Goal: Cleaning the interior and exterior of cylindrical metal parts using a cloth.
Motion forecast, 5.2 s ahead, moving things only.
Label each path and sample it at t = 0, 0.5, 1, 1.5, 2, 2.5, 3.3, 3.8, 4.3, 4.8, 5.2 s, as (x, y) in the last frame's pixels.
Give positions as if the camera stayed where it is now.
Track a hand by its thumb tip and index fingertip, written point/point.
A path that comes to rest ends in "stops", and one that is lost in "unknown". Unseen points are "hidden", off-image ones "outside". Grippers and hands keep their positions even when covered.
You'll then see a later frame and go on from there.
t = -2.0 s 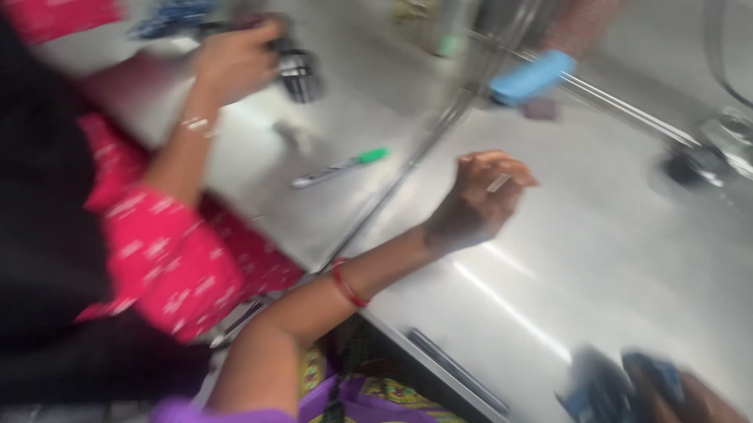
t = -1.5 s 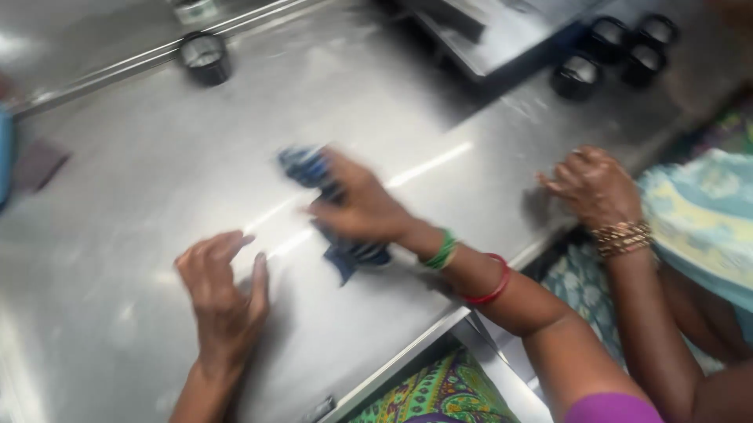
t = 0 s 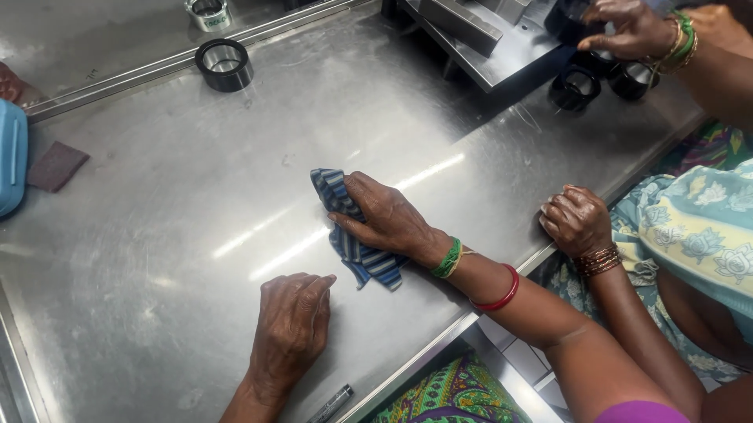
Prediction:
blue striped cloth: (353, 229) (352, 233) (360, 231) (361, 234) (411, 311) (421, 264) (351, 299) (392, 293) (438, 298) (383, 314) (387, 373)
black metal cylinder: hidden hidden hidden (562, 111) (562, 111) (425, 217) (329, 294) (335, 294) (344, 297) (353, 360) (343, 399)
left hand: (329, 297)/(329, 278) (316, 290)/(314, 274) (298, 289)/(305, 271) (306, 279)/(304, 276) (311, 278)/(310, 277) (325, 280)/(314, 271) (356, 320)/(320, 252) (356, 326)/(328, 259) (380, 295)/(361, 301) (325, 300)/(360, 308) (324, 315)/(334, 303)
right hand: (334, 218)/(344, 194) (336, 227)/(344, 198) (343, 227)/(350, 195) (344, 227)/(354, 200) (401, 306)/(390, 294) (417, 252)/(416, 239) (363, 331)/(337, 313) (412, 294)/(400, 292) (440, 281)/(427, 274) (376, 275)/(356, 274) (362, 280)/(358, 326)

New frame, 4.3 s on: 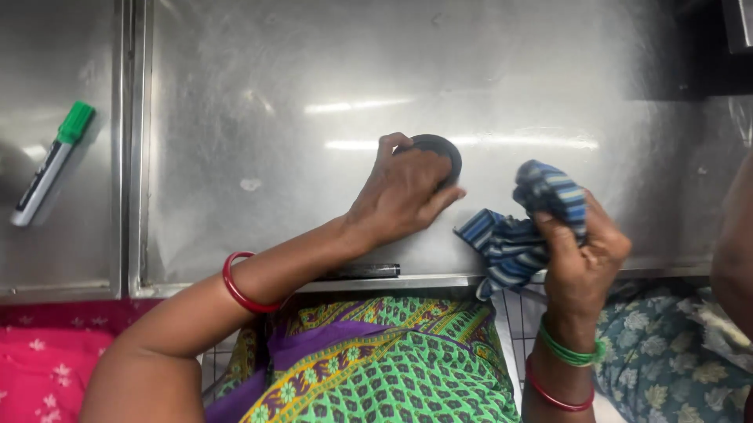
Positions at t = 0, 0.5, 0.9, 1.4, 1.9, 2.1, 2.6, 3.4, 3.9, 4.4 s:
blue striped cloth: (527, 226) (460, 207) (432, 263) (421, 267) (525, 228) (552, 220) (521, 197) (430, 211) (457, 207) (493, 207)
black metal cylinder: (433, 162) (419, 223) (394, 253) (379, 215) (348, 206) (303, 134) (202, 101) stops
black metal cylinder: hidden hidden (621, 152) (621, 152) (558, 155) (566, 146) (414, 162) (372, 199) (417, 227) (459, 243)
left hand: (461, 190)/(437, 186) (408, 157)/(438, 187) (403, 167)/(417, 164) (358, 154)/(391, 158) (375, 155)/(383, 151) (331, 136)/(301, 106) (436, 204)/(425, 186) (334, 163)/(349, 194) (391, 175)/(414, 186) (450, 187)/(454, 186)
right hand: (543, 210)/(532, 194) (481, 158)/(452, 150) (461, 157)/(426, 205) (469, 163)/(405, 175) (540, 166)/(539, 182) (551, 161)/(566, 171) (528, 158)/(521, 151) (414, 216)/(420, 204) (433, 201)/(444, 195) (482, 170)/(471, 205)

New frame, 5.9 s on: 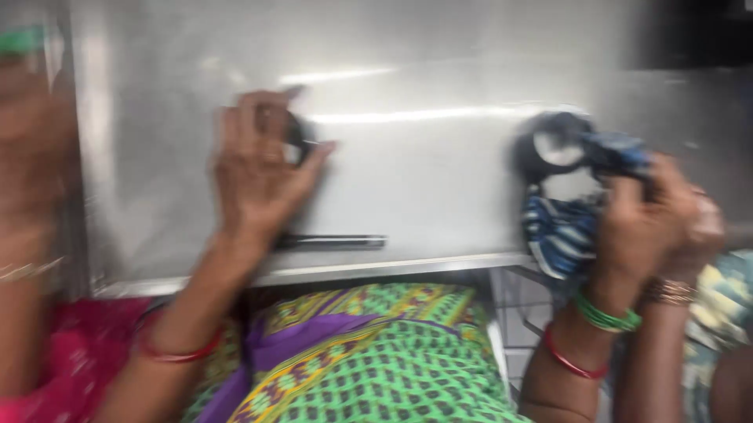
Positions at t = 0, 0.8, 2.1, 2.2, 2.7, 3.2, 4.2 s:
blue striped cloth: (574, 211) (409, 187) (440, 150) (435, 232) (423, 194) (430, 196) (523, 160)
black metal cylinder: (555, 143) (396, 152) (419, 188) (417, 201) (385, 200) (322, 193) (188, 90)
black metal cylinder: hidden hidden (561, 140) (561, 140) (561, 140) (561, 140) (526, 146)
left hand: (329, 147)/(297, 93) (394, 204)/(387, 116) (400, 145)/(428, 159) (392, 143)/(408, 160) (363, 121)/(394, 141) (292, 129)/(351, 135) (418, 162)/(428, 106)
right hand: (646, 187)/(647, 198) (409, 215)/(392, 194) (458, 136)/(431, 141) (467, 136)/(431, 160) (444, 137)/(403, 157) (427, 169)/(441, 166) (524, 158)/(523, 158)

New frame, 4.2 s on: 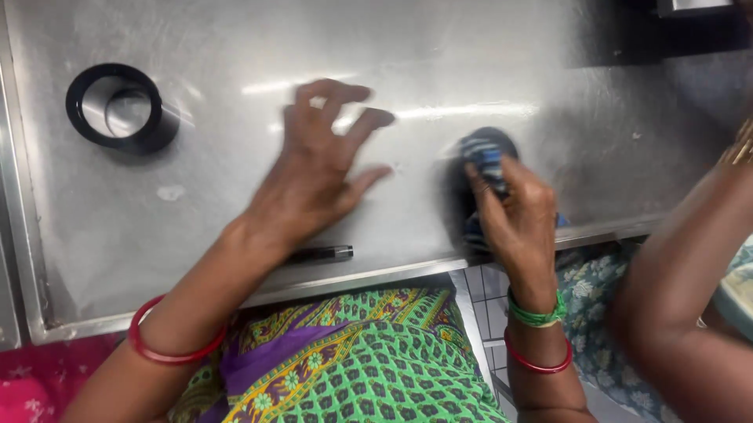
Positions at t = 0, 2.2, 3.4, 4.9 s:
blue striped cloth: (486, 170) (425, 164) (461, 196) (445, 201)
black metal cylinder: (485, 159) (405, 208) (296, 198) (148, 127)
black metal cylinder: hidden (487, 126) (487, 126) (403, 175)
left hand: (380, 175)/(386, 118) (374, 161)/(396, 174) (253, 122)/(320, 135) (370, 203)/(357, 127)
right hand: (486, 168)/(486, 168) (459, 140)/(416, 156) (491, 131)/(500, 169) (409, 236)/(412, 217)

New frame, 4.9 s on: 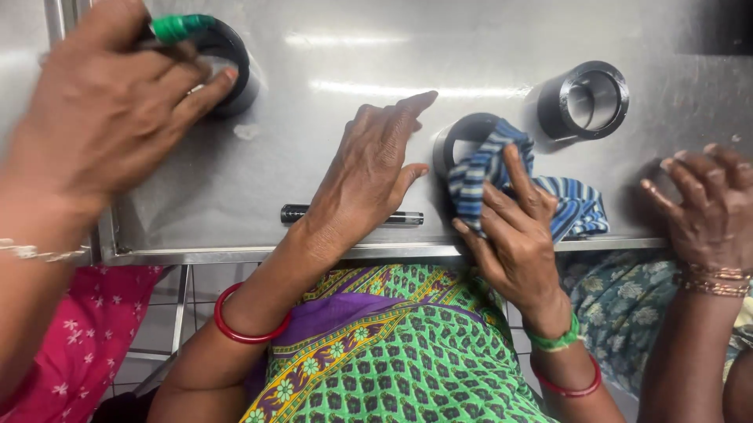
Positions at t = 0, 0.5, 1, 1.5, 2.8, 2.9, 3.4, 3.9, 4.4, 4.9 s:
blue striped cloth: (506, 182) (526, 190) (447, 144) (453, 180) (569, 204) (587, 208) (470, 167) (418, 122) (379, 167) (391, 86)
black metal cylinder: (471, 147) (468, 154) (426, 180) (437, 220) (410, 166) (405, 156) (326, 117) (163, 67) (153, 75) (153, 75)
black metal cylinder: (584, 102) (584, 102) (584, 102) (584, 102) (584, 102) (584, 102) (460, 126) (339, 118) (335, 115) (384, 107)
left hand: (426, 176)/(428, 90) (448, 198)/(462, 140) (471, 167)/(458, 162) (394, 135)/(420, 159) (369, 88)/(419, 119) (360, 81)/(408, 107) (354, 133)/(329, 106) (213, 87)/(186, 74) (307, 130)/(294, 111) (352, 141)/(347, 94)
right hand: (461, 215)/(467, 195) (542, 164)/(538, 162) (653, 189)/(655, 185) (491, 138)/(457, 187) (614, 133)/(597, 144) (621, 144)/(618, 152) (456, 157)/(465, 150) (405, 137)/(407, 111) (361, 202)/(353, 177) (371, 148)/(380, 95)

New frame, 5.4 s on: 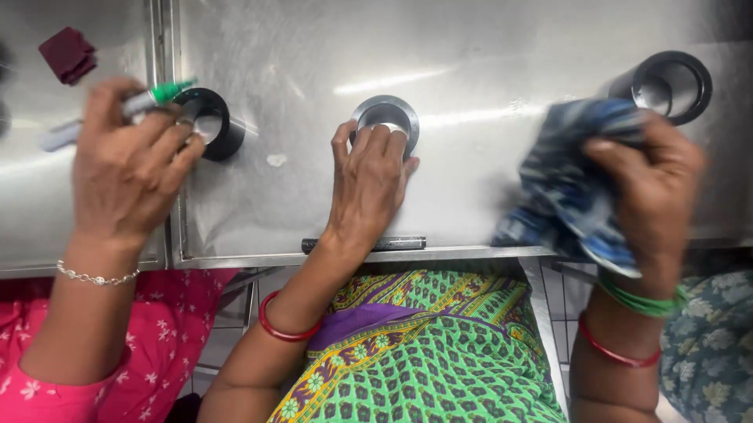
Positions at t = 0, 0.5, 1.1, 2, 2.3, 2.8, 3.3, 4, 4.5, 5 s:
blue striped cloth: (571, 182) (420, 208) (408, 212) (539, 164) (574, 151) (576, 181) (471, 188) (462, 205) (453, 207) (627, 165)
black metal cylinder: (385, 127) (387, 185) (347, 234) (279, 145) (274, 115) (260, 107) stops
black metal cylinder: (665, 89) (665, 89) (665, 89) (599, 107) (573, 115) (485, 151) (443, 190) (403, 210) (403, 180) (386, 176)
left hand: (417, 170)/(404, 148) (367, 154)/(393, 158) (348, 164)/(380, 166) (307, 150)/(297, 132) (297, 147)/(275, 136) (489, 190)/(487, 173) (423, 162)/(448, 171) (410, 141)/(437, 144) (394, 141)/(440, 134) (433, 158)/(429, 136)
right hand: (586, 142)/(576, 139) (403, 165)/(398, 142) (391, 183)/(397, 196) unknown

